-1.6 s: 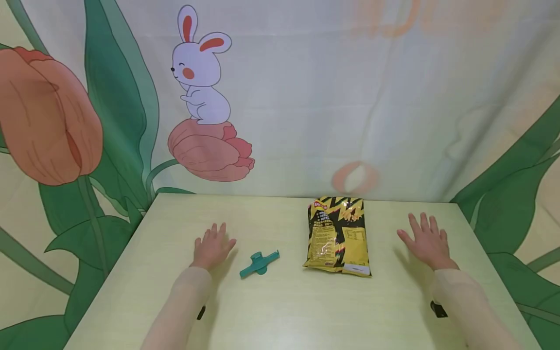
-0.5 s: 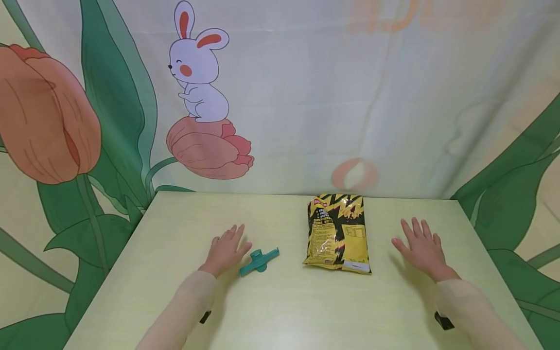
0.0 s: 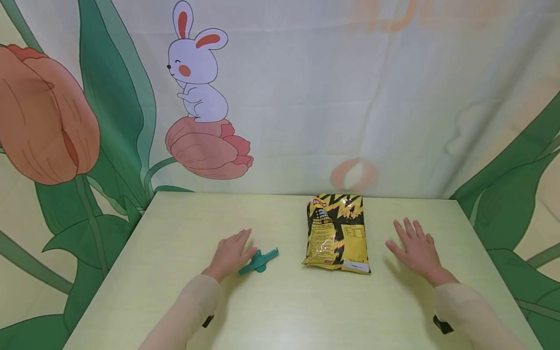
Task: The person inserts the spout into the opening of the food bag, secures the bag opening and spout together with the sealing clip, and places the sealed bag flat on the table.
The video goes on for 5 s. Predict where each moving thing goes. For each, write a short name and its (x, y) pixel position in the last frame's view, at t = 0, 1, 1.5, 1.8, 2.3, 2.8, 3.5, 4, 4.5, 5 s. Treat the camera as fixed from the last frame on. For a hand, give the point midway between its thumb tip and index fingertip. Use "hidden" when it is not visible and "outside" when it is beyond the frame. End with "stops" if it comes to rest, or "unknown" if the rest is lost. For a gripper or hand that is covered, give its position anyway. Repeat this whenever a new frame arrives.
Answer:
teal sealing clip: (260, 262) (260, 262) (260, 262) (260, 262) (264, 260) (264, 261) (270, 264) (275, 266) (281, 268) (286, 270)
teal capped spout: (258, 259) (258, 259) (258, 259) (258, 259) (259, 261) (260, 261) (265, 265) (271, 268) (277, 269) (282, 271)
left hand: (251, 232) (256, 238) (257, 243) (257, 243) (257, 244) (258, 245) (265, 247) (270, 250) (276, 252) (281, 254)
right hand: (372, 226) (360, 231) unknown

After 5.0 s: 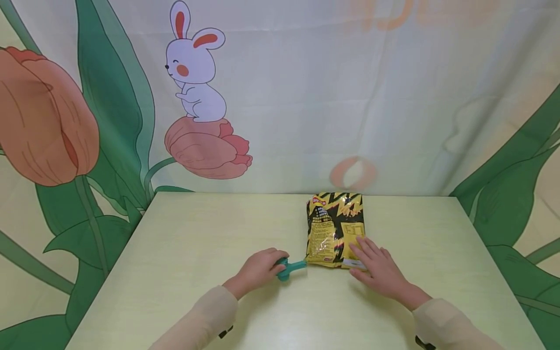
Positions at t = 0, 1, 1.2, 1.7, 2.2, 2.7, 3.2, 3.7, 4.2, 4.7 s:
teal sealing clip: (286, 268) (298, 272) (301, 273) (307, 275) (310, 277) (313, 278) (312, 278) (311, 278) stops
teal capped spout: (283, 269) (294, 273) (297, 274) (302, 276) (305, 277) (309, 278) (307, 279) (306, 278) (304, 278) (301, 278)
left hand: (281, 253) (291, 256) (293, 256) (298, 258) (301, 259) (304, 260) (303, 260) (302, 260) (299, 260) (297, 260)
right hand: (336, 247) (329, 253) (327, 254) (323, 257) (319, 259) (318, 263) (317, 264) (317, 265) (317, 267) (315, 269)

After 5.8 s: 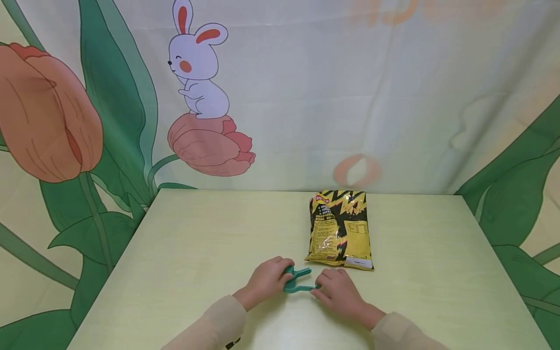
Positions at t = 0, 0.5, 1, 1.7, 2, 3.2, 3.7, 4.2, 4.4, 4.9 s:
teal sealing clip: (296, 282) (290, 284) (287, 283) (283, 283) (280, 289) stops
teal capped spout: (290, 276) (284, 278) (281, 277) (279, 278) (279, 278) (278, 276) (283, 276) stops
left hand: (287, 260) (282, 260) (279, 260) (276, 259) (276, 259) (274, 257) (279, 256) stops
right hand: (304, 278) (297, 280) (292, 280) (285, 277) (283, 278) (293, 275) (305, 265) (313, 255) (316, 253) (325, 243)

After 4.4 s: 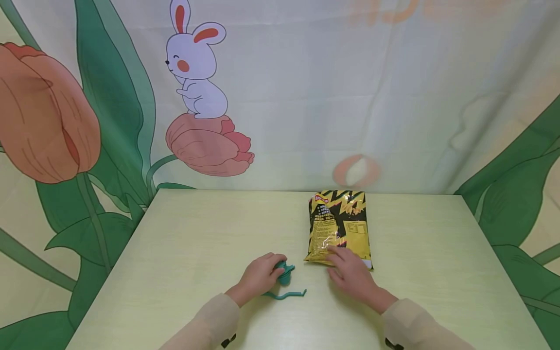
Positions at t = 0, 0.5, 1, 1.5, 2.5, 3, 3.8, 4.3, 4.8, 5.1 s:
right hand: (315, 253) (324, 243) (330, 237) (331, 231) (337, 221) (339, 219) (342, 215) (344, 213) stops

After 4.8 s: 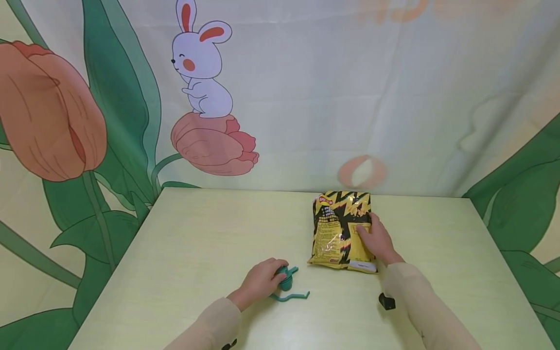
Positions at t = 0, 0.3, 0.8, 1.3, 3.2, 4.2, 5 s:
yellow and black chip bag: (343, 231) (342, 230) (343, 231) (344, 230) (346, 235) (349, 239) (357, 241)
right hand: (350, 213) (350, 212) (353, 212) (356, 212) (359, 209) (366, 213) (371, 207)

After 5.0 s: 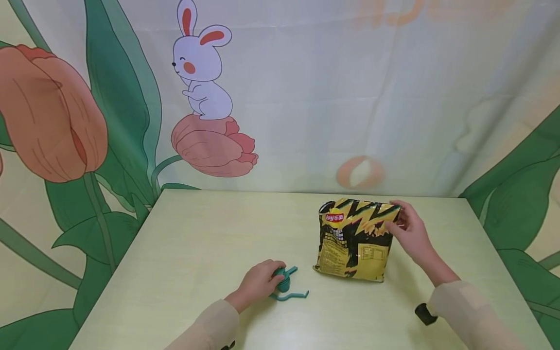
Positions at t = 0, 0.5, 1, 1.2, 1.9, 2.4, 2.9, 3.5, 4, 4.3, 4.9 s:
teal capped spout: (283, 280) (283, 281) (283, 280) (283, 280) (283, 280) (285, 276) (287, 268) (287, 262) (289, 255) (293, 250) (295, 239)
left hand: (279, 261) (279, 261) (279, 261) (279, 261) (279, 261) (280, 257) (281, 250) (281, 245) (283, 239) (285, 236) (286, 227)
right hand: (369, 207) (368, 202) (366, 201) (365, 201) (359, 206) (353, 205) (356, 205) (361, 209) (355, 208) (347, 207) (342, 208)

